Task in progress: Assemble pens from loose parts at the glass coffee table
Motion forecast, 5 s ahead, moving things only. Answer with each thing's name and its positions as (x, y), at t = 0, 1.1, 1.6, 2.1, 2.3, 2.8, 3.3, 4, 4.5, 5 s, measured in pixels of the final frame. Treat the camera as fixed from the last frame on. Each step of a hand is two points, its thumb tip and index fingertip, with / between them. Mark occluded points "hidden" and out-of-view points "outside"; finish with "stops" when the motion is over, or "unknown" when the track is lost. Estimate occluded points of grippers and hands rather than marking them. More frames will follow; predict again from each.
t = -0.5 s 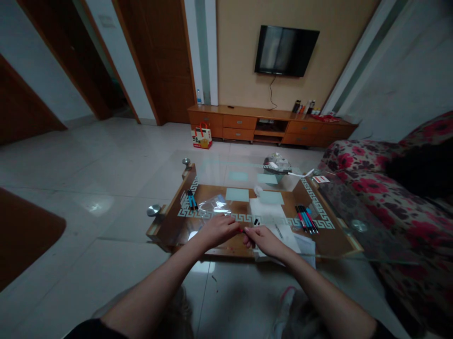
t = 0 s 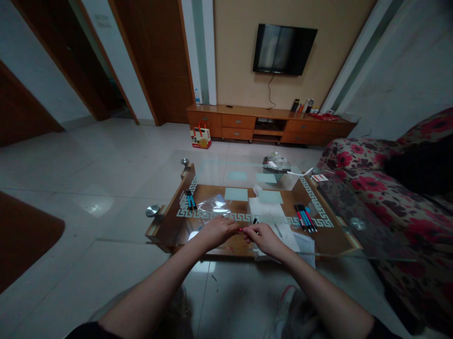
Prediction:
black pen grip section: hidden (242, 229) (243, 223) (243, 222) (243, 223) (243, 225) (244, 222) (249, 218) (261, 210) (251, 218)
left hand: (238, 234)/(236, 232) (236, 231)/(232, 231) (236, 229)/(232, 230) (236, 228)/(232, 228) (236, 231)/(234, 223) (236, 230)/(235, 228) (236, 228)/(242, 220) stops
right hand: (245, 229)/(245, 241) (247, 224)/(248, 236) (247, 223)/(248, 221) (248, 221)/(247, 219) (246, 223)/(248, 221) (247, 223)/(248, 228) (249, 221)/(248, 219) (255, 216)/(254, 214) (265, 208)/(264, 206) (256, 217)/(253, 213)

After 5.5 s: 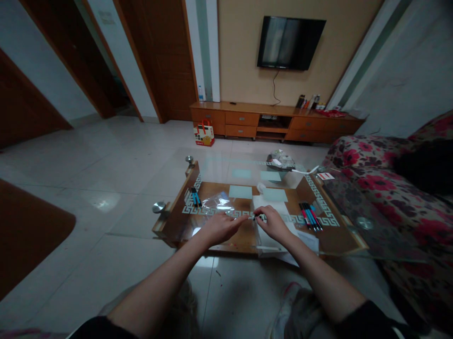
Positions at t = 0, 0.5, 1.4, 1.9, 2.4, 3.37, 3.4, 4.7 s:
left hand: (236, 226)/(248, 217) (235, 225)/(247, 217) (238, 227)/(245, 223) (238, 227)/(244, 224) (237, 228)/(241, 226) (237, 227)/(241, 224) (237, 227)/(241, 224) (237, 228)/(249, 223)
right hand: (258, 218)/(255, 215) (258, 220)/(254, 212) (254, 222)/(253, 220) (255, 218)/(255, 226) (254, 224)/(253, 227) (273, 221)/(272, 221) (273, 221)/(272, 221) (258, 225)/(258, 229)

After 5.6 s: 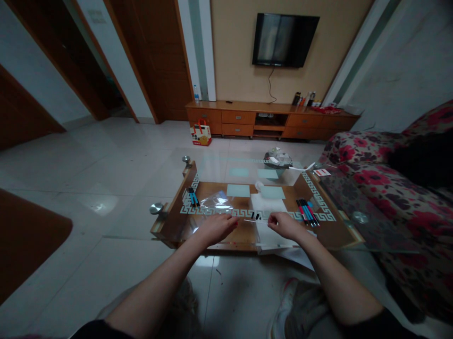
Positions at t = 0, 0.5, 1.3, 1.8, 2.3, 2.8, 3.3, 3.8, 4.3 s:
red and black pen barrel: hidden (234, 222) (248, 228) (246, 226) (243, 225) (239, 212) (240, 219) stops
left hand: (235, 225)/(238, 221) (232, 224)/(235, 223) (239, 227)/(250, 223) (237, 225)/(247, 223) (235, 222)/(246, 217) (242, 217)/(241, 206) (244, 220)/(243, 212) (246, 221)/(245, 214) (239, 217)/(238, 206)
right hand: (271, 225)/(271, 226) (274, 223)/(273, 223) (247, 226)/(243, 226) (248, 230)/(246, 226) (247, 230)/(243, 225) (279, 205)/(273, 204) (281, 221)/(280, 219) (278, 222)/(275, 221) (284, 216)/(281, 218)

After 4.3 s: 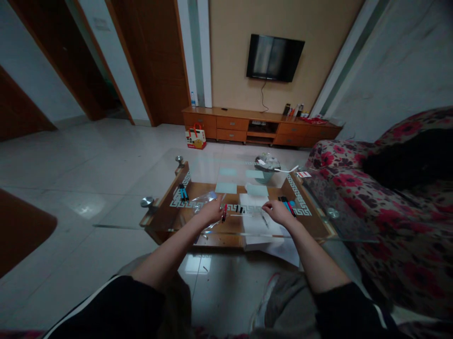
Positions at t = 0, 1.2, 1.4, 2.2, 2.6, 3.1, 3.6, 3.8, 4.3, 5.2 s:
red and black pen barrel: (224, 213) (225, 211) (224, 210) (232, 211) (239, 217) (239, 218) (235, 214) (232, 213) (229, 212) (233, 213)
white inner pen tube: (236, 216) (236, 216) (236, 216) (236, 216) (236, 216) (236, 216) (236, 216) (236, 216) (236, 216) (246, 204)
left hand: (224, 209)/(224, 200) (228, 212)/(227, 210) (227, 212)/(226, 208) (238, 212)/(236, 208) (244, 220)/(246, 218) (244, 220)/(244, 219) (240, 214)/(241, 213) (237, 213)/(238, 211) (233, 211)/(234, 209) (237, 212)/(239, 211)
right hand: (264, 209)/(262, 211) (259, 216)/(257, 215) (259, 216)/(257, 216) (254, 205)/(250, 204) (248, 205)/(246, 204) (244, 209)/(242, 210) (252, 210)/(251, 211) (254, 218)/(252, 218) (252, 215)/(252, 218) (246, 206)/(245, 204)

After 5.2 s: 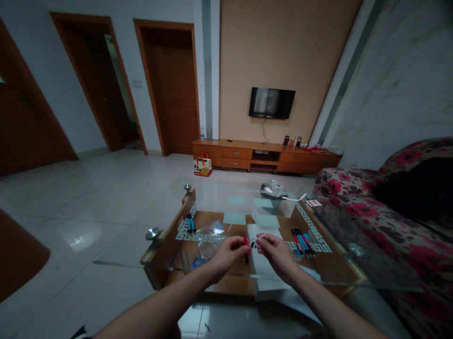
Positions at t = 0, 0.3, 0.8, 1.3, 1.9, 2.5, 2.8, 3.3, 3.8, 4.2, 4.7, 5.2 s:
red and black pen barrel: (246, 248) (245, 253) (249, 255) (252, 259) (251, 260) (245, 270) (244, 267) (244, 266) (245, 266) (247, 273) stops
white inner pen tube: (260, 237) (268, 230) (257, 244) (254, 243) (251, 247) (249, 250) (247, 247) (248, 246) (248, 246) (251, 251) stops
left hand: (251, 247)/(252, 246) (253, 255)/(252, 253) (254, 260)/(255, 264) (256, 258)/(255, 259) (257, 258)/(255, 259) (251, 267)/(251, 250) (250, 261)/(250, 249) (251, 260)/(249, 253) (251, 261)/(249, 254) (253, 266)/(252, 260) stops
right hand: (260, 239)/(258, 237) (270, 230)/(268, 232) (260, 238)/(258, 241) (255, 238)/(255, 244) (253, 241)/(253, 247) (248, 251)/(248, 256) (261, 238)/(257, 243) (264, 248)/(262, 248) (264, 241)/(263, 243) (258, 237)/(255, 233) (256, 240)/(253, 236) (255, 241)/(252, 237)

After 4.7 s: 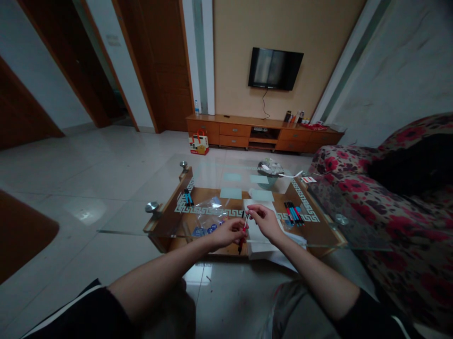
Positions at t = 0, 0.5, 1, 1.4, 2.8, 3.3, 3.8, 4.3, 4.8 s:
red and black pen barrel: (242, 239) (241, 240) (240, 239) (239, 239) (236, 233) (233, 232) (234, 233) (235, 239) (236, 238)
white inner pen tube: (246, 220) (246, 221) (245, 221) (244, 222) (237, 217) (238, 219) (240, 221) stops
left hand: (248, 235)/(248, 230) (248, 235)/(247, 230) (248, 235)/(247, 230) (247, 236)/(245, 223) (242, 226)/(239, 212) (240, 224)/(237, 213) (240, 227)/(238, 214) (243, 234)/(244, 224) (244, 233)/(243, 224)
right hand: (250, 211)/(248, 208) (249, 212)/(247, 209) (249, 214)/(246, 210) (249, 215)/(248, 207) (254, 213)/(253, 208) (247, 221)/(241, 212) (247, 220)/(241, 209) (253, 213)/(245, 205) (251, 216)/(243, 209)

